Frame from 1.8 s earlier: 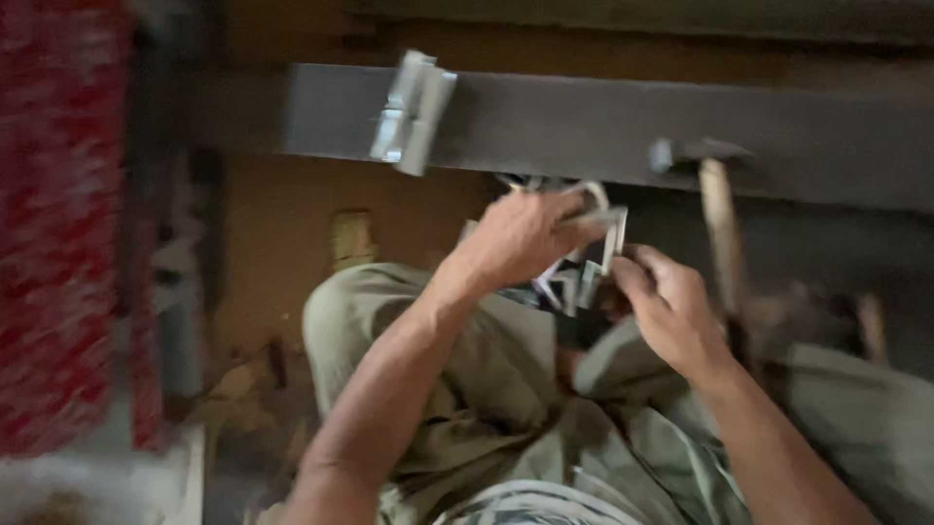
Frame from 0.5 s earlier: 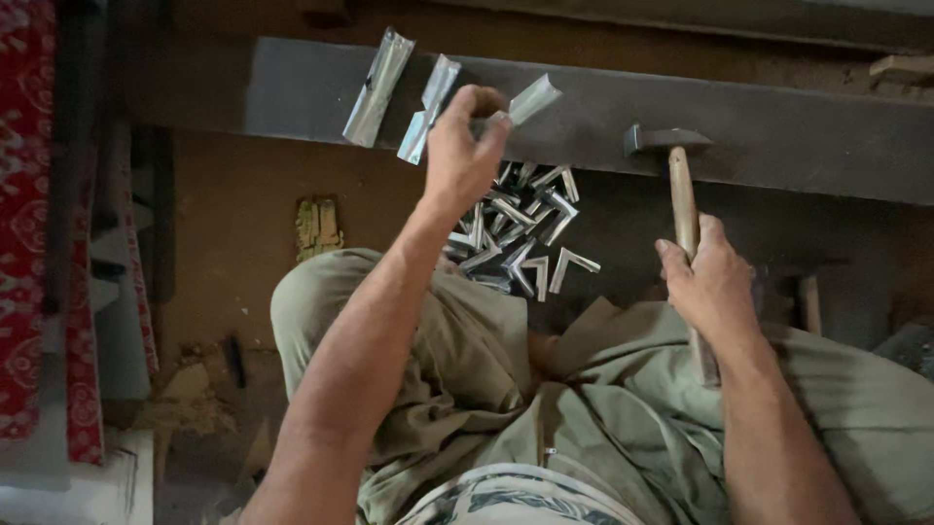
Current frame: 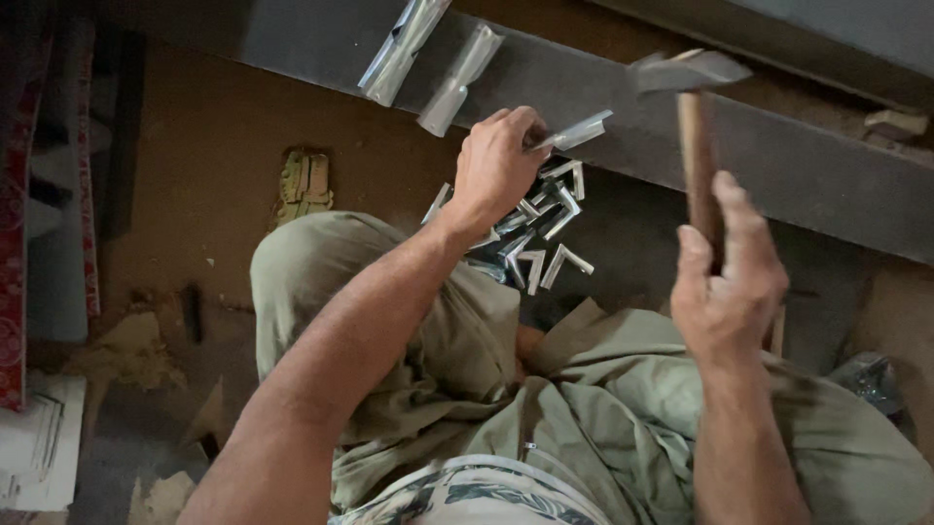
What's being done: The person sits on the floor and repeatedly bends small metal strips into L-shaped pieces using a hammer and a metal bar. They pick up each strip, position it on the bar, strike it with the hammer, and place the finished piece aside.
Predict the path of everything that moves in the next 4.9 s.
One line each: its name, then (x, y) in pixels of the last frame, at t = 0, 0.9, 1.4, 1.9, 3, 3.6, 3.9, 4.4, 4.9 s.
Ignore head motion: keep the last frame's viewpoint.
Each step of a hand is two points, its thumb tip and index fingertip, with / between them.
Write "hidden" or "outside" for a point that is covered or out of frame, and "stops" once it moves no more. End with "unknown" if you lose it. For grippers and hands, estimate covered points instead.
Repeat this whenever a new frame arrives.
wooden-handled hammer: (698, 153) (700, 165) (633, 170) (655, 153) (776, 192) (776, 192) (776, 192) (695, 203) (688, 193)
notched metal strip: (566, 137) (552, 151) (545, 139) (552, 133) (600, 259) (634, 268) (632, 239) (589, 131) (585, 108)
left hand: (546, 148)/(540, 131) (538, 155)/(535, 176) (533, 143)/(529, 173) (535, 150)/(528, 181) (609, 246)/(635, 225) (606, 250)/(625, 240) (595, 264)/(618, 234) (580, 176)/(570, 140) (565, 141)/(556, 116)
right hand: (688, 227)/(725, 180) (693, 236)/(723, 204) (641, 234)/(657, 193) (649, 221)/(667, 183) (611, 279)/(600, 269) (626, 290)/(638, 262) (639, 270)/(664, 207) (643, 236)/(669, 212) (658, 249)/(691, 218)

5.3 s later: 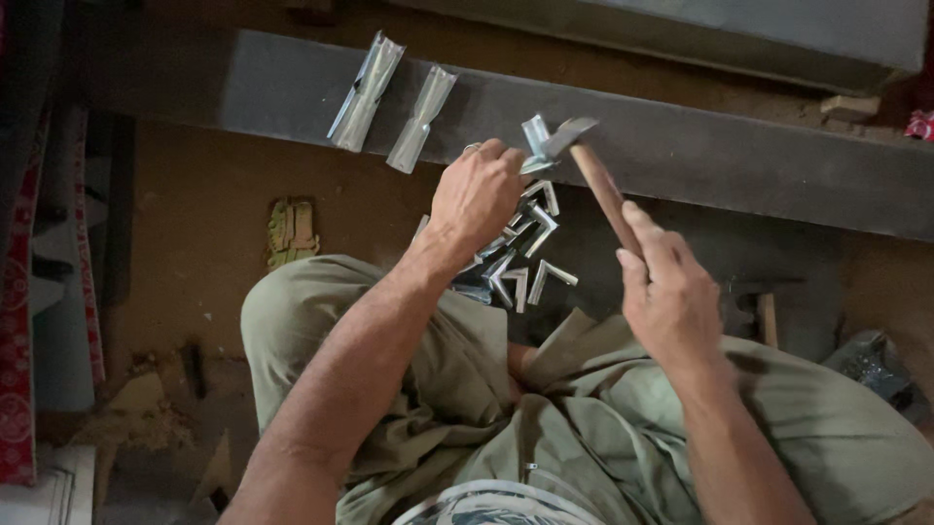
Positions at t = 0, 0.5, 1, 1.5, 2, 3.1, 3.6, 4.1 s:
wooden-handled hammer: (598, 182) (590, 146) (648, 227) (657, 200) (648, 220) (661, 147) (641, 193) (641, 193)
notched metal strip: (537, 149) (543, 155) (574, 205) (605, 226) (540, 145) (546, 145) (610, 238) (583, 251)
left hand: (524, 177)/(515, 166) (521, 183)/(513, 174) (549, 198)/(549, 220) (598, 292)/(597, 166) (537, 190)/(515, 96) (539, 193)/(518, 97) (570, 246)/(583, 221) (582, 249)/(557, 247)
right hand: (627, 253)/(634, 209) (626, 216)/(631, 164) (636, 251)/(676, 205) (619, 246)/(604, 252) (635, 241)/(659, 210) (673, 199)/(689, 159) (610, 256)/(604, 234) (578, 264)/(569, 269)

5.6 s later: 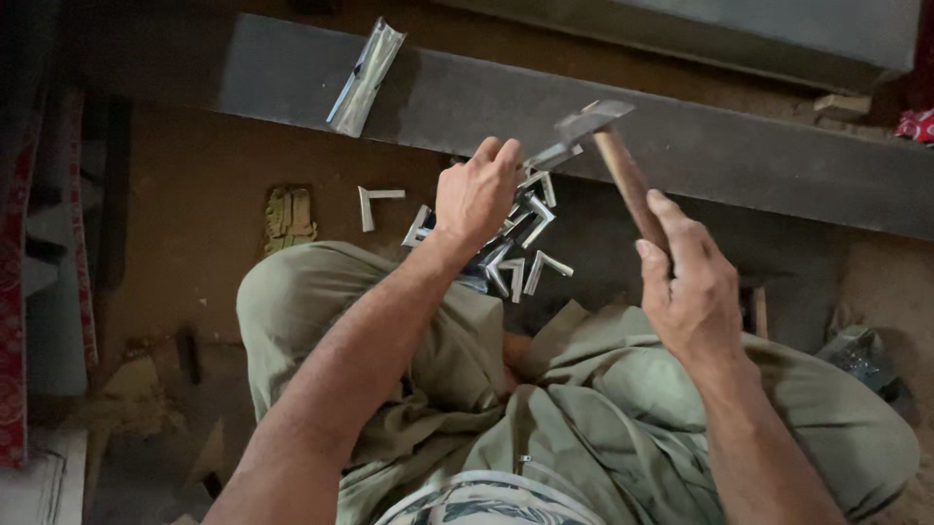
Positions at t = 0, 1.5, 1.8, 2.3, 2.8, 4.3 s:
wooden-handled hammer: (620, 172) (649, 203) (662, 200) (662, 200) (662, 200) (643, 119)
notched metal strip: (540, 159) (556, 152) (572, 268) (571, 273) (573, 252) (538, 120)
left hand: (520, 168)/(509, 160) (540, 175)/(532, 193) (566, 266)/(576, 246) (562, 272)/(572, 251) (588, 234)/(590, 222) (536, 173)/(504, 66)
right hand: (644, 241)/(656, 195) (647, 229)/(669, 193) (594, 299)/(602, 298) (578, 294)/(590, 291) (585, 268)/(579, 260) (648, 191)/(676, 148)

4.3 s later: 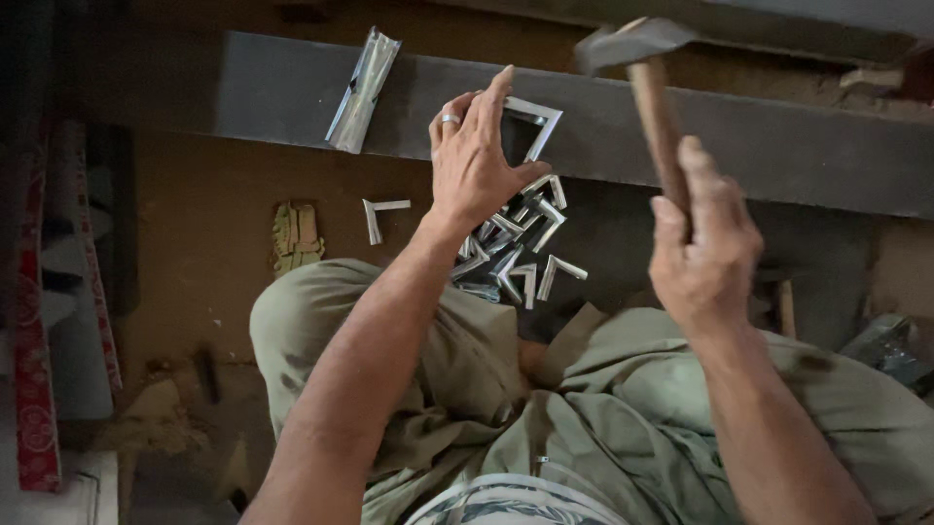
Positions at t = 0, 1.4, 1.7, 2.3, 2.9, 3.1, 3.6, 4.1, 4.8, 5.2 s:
wooden-handled hammer: (655, 120) (653, 238) (639, 225) (633, 223) (629, 218) (627, 218) (650, 174) (602, 172) (636, 159) (572, 170)
notched metal strip: (362, 90) (368, 71) (369, 71) (357, 84) (347, 80) (366, 78) (533, 166) (535, 165) (524, 149) (520, 158)
left hand: (544, 175)/(505, 68) (361, 88)/(331, 53) (368, 112)/(346, 99) (338, 105)/(319, 118) (335, 117)/(330, 112) (341, 104)/(335, 92) (506, 176)/(493, 174) (508, 175)/(500, 164) (509, 169)/(518, 189) (513, 175)/(522, 177)
right hand: (664, 194)/(692, 149) (657, 268)/(658, 241) (642, 259)/(645, 232) (635, 255)/(640, 227) (632, 255)/(639, 228) (633, 254)/(638, 226) (664, 250)/(683, 209) (629, 250)/(636, 201) (650, 245)/(670, 204) (606, 245)/(609, 200)

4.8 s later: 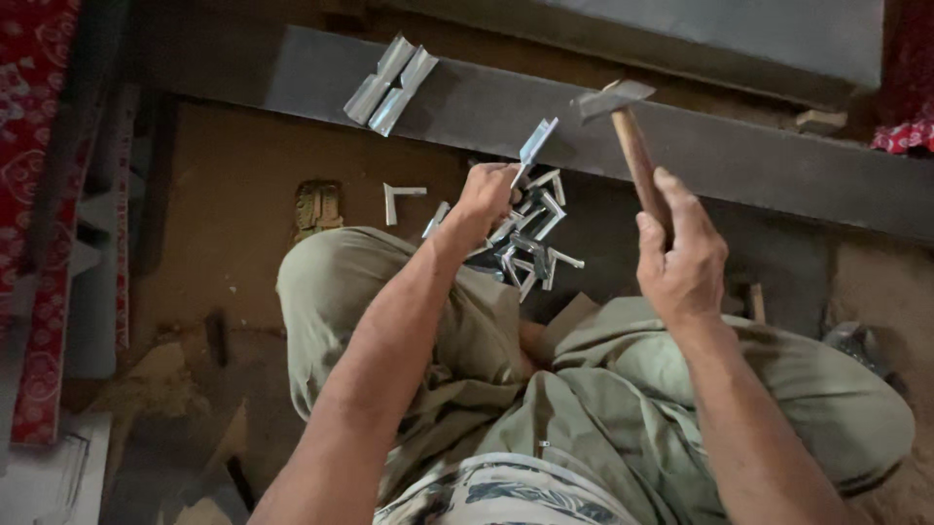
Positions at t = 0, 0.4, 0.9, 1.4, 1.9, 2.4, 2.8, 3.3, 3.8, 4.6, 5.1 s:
wooden-handled hammer: (632, 150) (575, 166) hidden hidden hidden (631, 192) (631, 192) (631, 192) (631, 192) (625, 185) (591, 104)
notched metal strip: (531, 150) (526, 160) (517, 145) (553, 182) (590, 220) (599, 210) (583, 251) (594, 226) (614, 235) (542, 109) (538, 100)
left hand: (517, 166)/(524, 185) (520, 174)/(527, 177) (514, 150)/(521, 167) (572, 213)/(574, 199) (571, 222)/(565, 214) (575, 220)/(569, 202) (581, 251)/(589, 228) (600, 222)/(607, 195) (580, 218)/(586, 226) (546, 145)/(514, 77) (543, 145)/(506, 66)
right hand: (645, 213)/(662, 174) (605, 223)/(609, 182) (472, 187)/(471, 159) (484, 213)/(484, 191) (518, 233)/(520, 213) (681, 218)/(687, 181) (605, 278)/(602, 276) (598, 248)/(593, 243) (609, 259)/(652, 231) (620, 215)/(609, 215) (615, 165)/(624, 121)

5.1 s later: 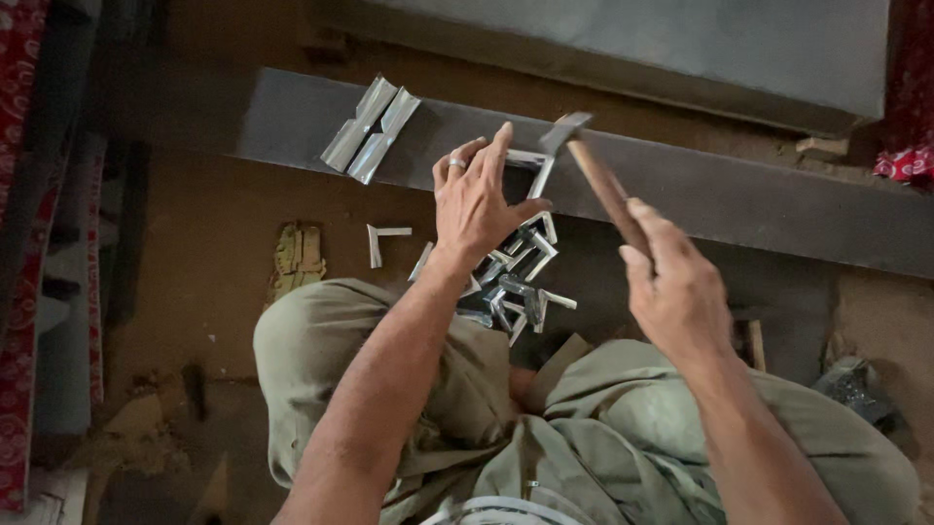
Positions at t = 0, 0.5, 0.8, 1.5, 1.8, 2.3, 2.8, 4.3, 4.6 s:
wooden-handled hammer: (598, 182) (655, 172) (656, 247) (674, 252) (674, 252) (660, 195) (642, 281) (592, 212) (599, 213)
notched metal strip: (539, 165) (543, 176) (549, 190) (600, 292) (586, 265) (534, 205) hidden hidden hidden
notched metal strip: (359, 124) (359, 124) (359, 124) (359, 124) (359, 124) (359, 124) (376, 101) (534, 189) (528, 189)
left hand: (544, 211)/(503, 129) (547, 218)/(503, 128) (553, 230)/(503, 148) (598, 291)/(596, 277) (569, 255)/(561, 252) (521, 206)/(508, 200) (385, 131)/(373, 111) (507, 205)/(498, 192) (502, 210)/(496, 198)
right hand: (626, 250)/(635, 204) (665, 263)/(694, 234) (656, 278)/(662, 250) (603, 312)/(593, 310) (607, 293)/(614, 274) (660, 262)/(690, 218) (644, 300)/(642, 274) (621, 262)/(624, 215) (635, 259)/(638, 214)

